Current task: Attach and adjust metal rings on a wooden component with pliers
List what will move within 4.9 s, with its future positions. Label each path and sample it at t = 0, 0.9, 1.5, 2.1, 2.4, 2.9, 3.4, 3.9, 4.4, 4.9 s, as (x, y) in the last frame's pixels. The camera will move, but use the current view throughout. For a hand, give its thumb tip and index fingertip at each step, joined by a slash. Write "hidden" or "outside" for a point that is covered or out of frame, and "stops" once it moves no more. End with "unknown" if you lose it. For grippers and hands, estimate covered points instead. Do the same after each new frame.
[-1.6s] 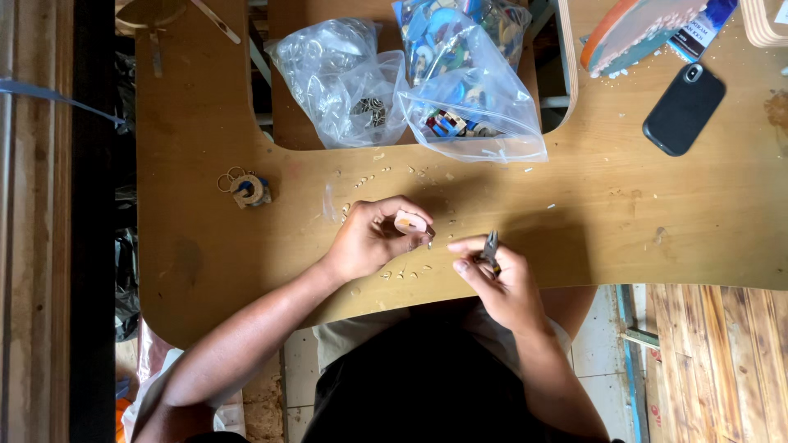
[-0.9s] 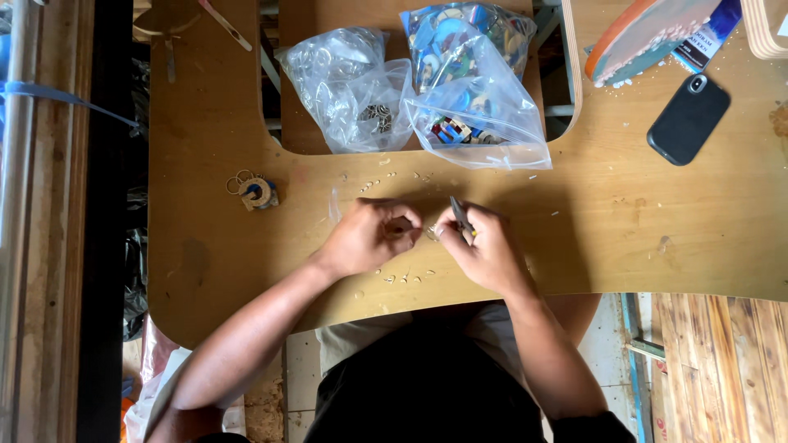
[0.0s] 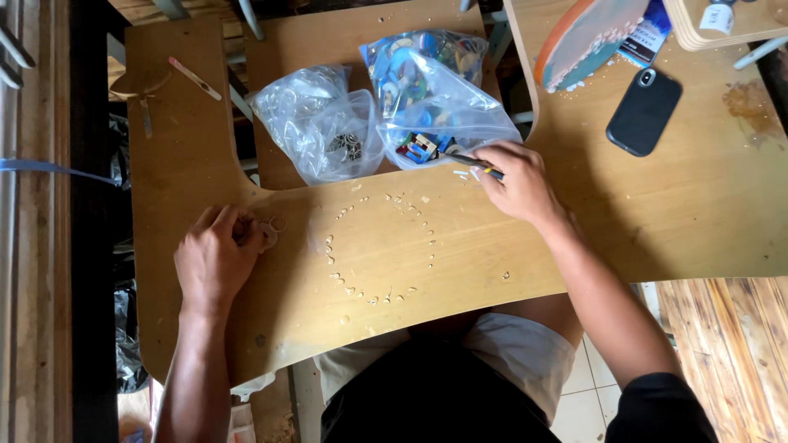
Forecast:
black and yellow pliers: (478, 165) (470, 157) (473, 160) (478, 162) (493, 180) (476, 191) (477, 189) (479, 183) (436, 167) (393, 151)
blue resin and wood letter: hidden hidden hidden (427, 142) (434, 165) (444, 194) (448, 192) (439, 187) (291, 142) (284, 140)
left hand: (252, 226)/(243, 224) (428, 144)/(425, 144) (426, 149)/(426, 147) (424, 139)/(423, 128) (419, 172)/(416, 165) (456, 208)/(453, 178) (448, 198)/(446, 178) (434, 202)/(425, 192) (292, 157)/(280, 154) (275, 154)/(261, 133)
right hand: (478, 166)/(472, 158) (474, 162)/(471, 151) (470, 163)/(469, 152) (472, 165)/(467, 149) (472, 173)/(472, 162) (460, 189)/(463, 185) (463, 189)/(465, 183) (465, 180)/(466, 178) (361, 152)/(353, 161) (343, 132)/(346, 145)

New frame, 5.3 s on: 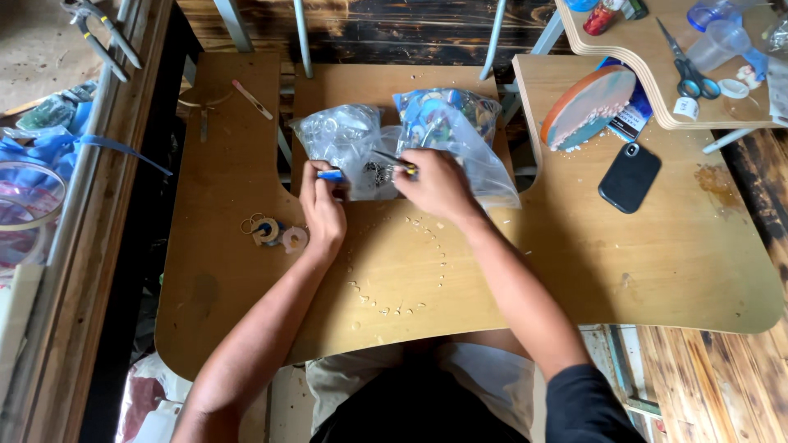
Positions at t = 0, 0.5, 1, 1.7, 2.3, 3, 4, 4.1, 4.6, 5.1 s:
black and yellow pliers: (400, 164) (459, 220) (452, 217) (446, 224) (456, 217) (452, 222) (434, 231) stops
blue resin and wood letter: (330, 175) (404, 235) (395, 229) (397, 231) (400, 234) (395, 232) hidden hidden (377, 229) hidden
metal key ring with chain: hidden (437, 235) (424, 223) (417, 229) (424, 233) (423, 230) (399, 215) stops
left hand: (325, 178)/(333, 174) (428, 241)/(437, 217) (424, 232)/(422, 226) (426, 234)/(422, 236) (423, 240)/(422, 229) (423, 239)/(423, 233) (404, 213)/(406, 213) stops
right hand: (398, 175)/(403, 178) (445, 231)/(444, 228) (436, 236)/(433, 220) (427, 241)/(427, 228) (430, 232)/(433, 224) (428, 232)/(429, 224) (429, 239)/(424, 243) (428, 241)/(423, 246) (431, 246)/(422, 246) (433, 246)/(424, 251)

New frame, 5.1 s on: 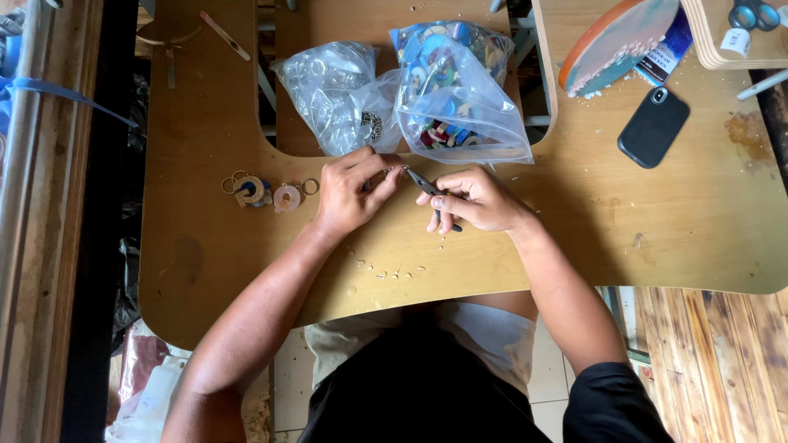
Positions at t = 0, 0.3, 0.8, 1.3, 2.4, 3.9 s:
right hand: (433, 205)/(423, 210) (432, 193)/(420, 199) (431, 191)/(440, 210) (430, 194)/(439, 211) (433, 194)/(439, 214) (437, 195)/(441, 217)

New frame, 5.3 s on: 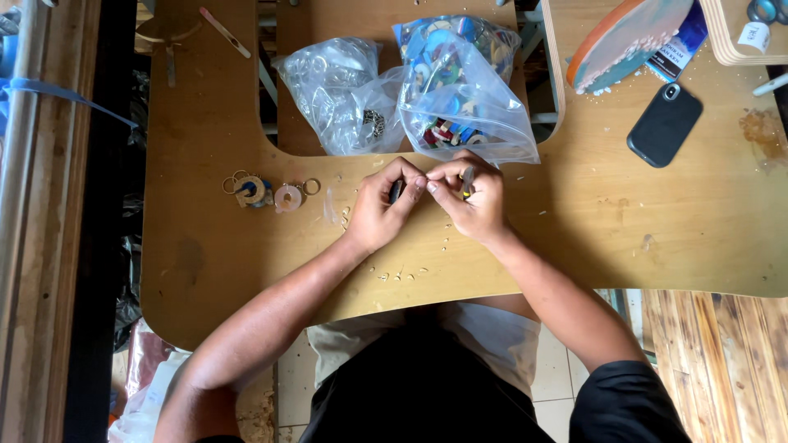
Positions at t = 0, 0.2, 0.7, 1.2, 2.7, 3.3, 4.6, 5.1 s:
black and yellow pliers: (468, 182) (464, 174) (442, 191) (440, 189) (457, 163) (446, 179) (443, 187) (439, 187)
blue resin and wood letter: (396, 191) (401, 195) hidden hidden (422, 180) (408, 183) (404, 178) (410, 183)
metal key ring with chain: (426, 180) (429, 180) (415, 169) (418, 204) hidden (423, 192) hidden hidden
left hand: (423, 180)/(419, 191) (433, 189)/(429, 182) (403, 201)/(422, 159) (408, 206)/(429, 165) (430, 198)/(422, 158) (424, 183)/(427, 185) (412, 180)/(413, 170) (421, 188)/(420, 174)
right hand: (428, 182)/(431, 176) (439, 172)/(436, 174) (425, 196)/(425, 200) (424, 194)/(435, 199) (442, 163)/(442, 167) (431, 175)/(430, 182) (427, 177)/(424, 171) (430, 179)/(427, 179)

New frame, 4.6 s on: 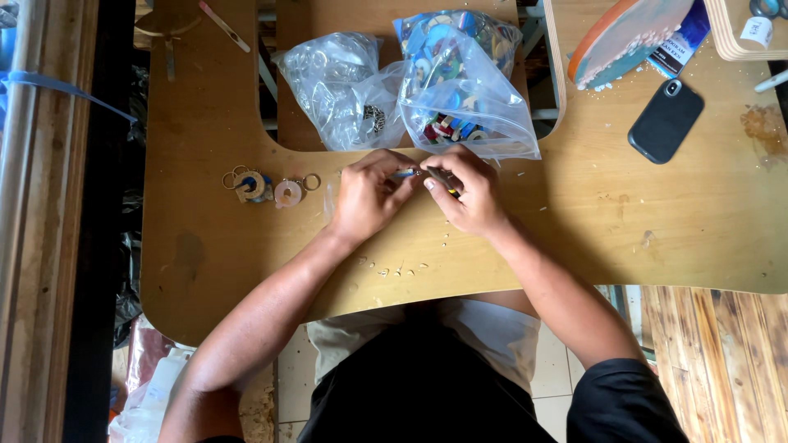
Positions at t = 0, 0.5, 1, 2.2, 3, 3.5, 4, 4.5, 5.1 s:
black and yellow pliers: (445, 182) (441, 182) (451, 183) (435, 187) (463, 152) (448, 166) (433, 164) (448, 173) (436, 175)
blue resin and wood letter: (405, 174) (411, 178) (413, 192) (413, 194) (389, 175) (387, 173) (385, 171) (408, 191) (413, 194)
left hand: (413, 176)/(414, 165) (422, 183)/(421, 170) (420, 178)/(424, 178) (422, 182)/(426, 179) (398, 156)/(401, 159) (393, 151)/(398, 152) (391, 150)/(395, 154) (416, 172)/(419, 176) (417, 175)/(418, 173)
right hand: (428, 173)/(425, 166) (431, 175)/(428, 174) (427, 173)/(426, 178) (426, 181)/(431, 185) (448, 170)/(441, 157) (432, 167)/(428, 165) (432, 178)/(419, 176) (429, 172)/(436, 174) (426, 177)/(425, 174)

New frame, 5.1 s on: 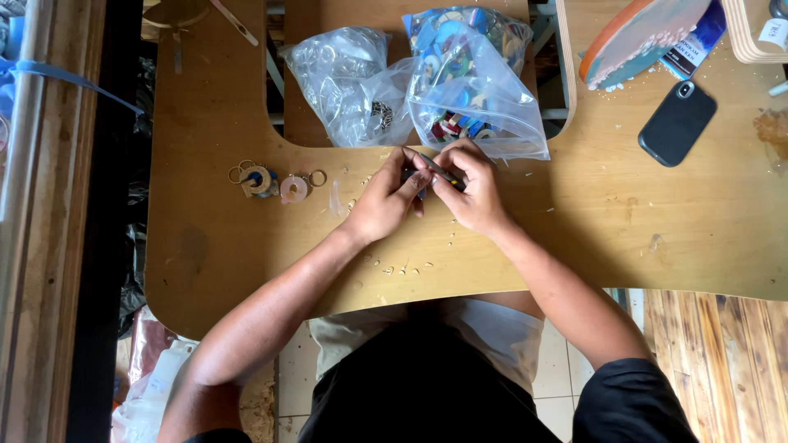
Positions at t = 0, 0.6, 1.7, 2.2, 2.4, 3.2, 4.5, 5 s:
left hand: (424, 172)/(425, 170) (428, 176)/(425, 166) (423, 173)/(428, 172) (424, 172)/(429, 175) (424, 173)/(430, 177) (422, 173)/(426, 180) (414, 185)/(424, 170) (418, 180)/(424, 168)

